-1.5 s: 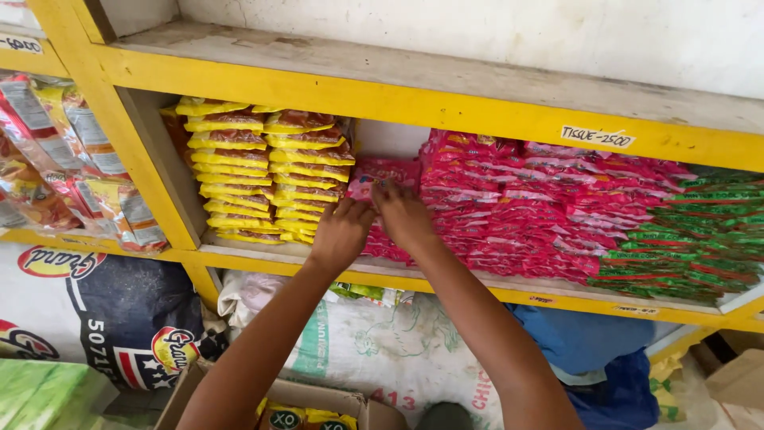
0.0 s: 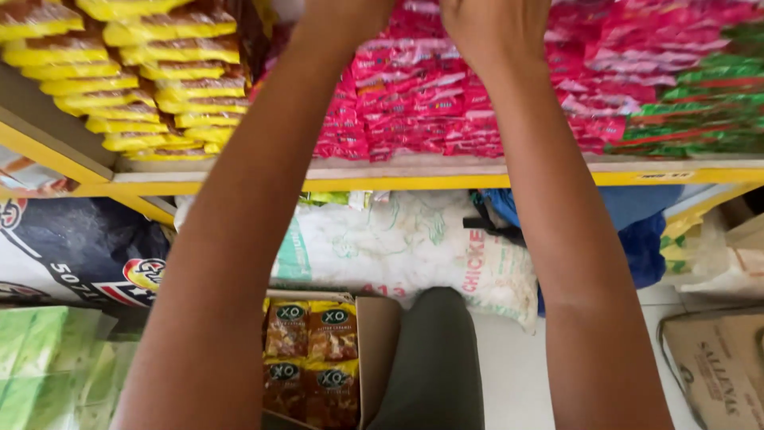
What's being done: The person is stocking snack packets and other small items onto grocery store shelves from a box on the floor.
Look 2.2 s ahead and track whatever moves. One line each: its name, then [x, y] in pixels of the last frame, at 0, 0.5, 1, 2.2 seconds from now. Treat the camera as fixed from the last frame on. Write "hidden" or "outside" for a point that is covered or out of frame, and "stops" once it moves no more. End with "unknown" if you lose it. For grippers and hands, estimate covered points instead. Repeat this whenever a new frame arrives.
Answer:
pink snack packet: [320, 54] [320, 54] [320, 54] [295, 85]

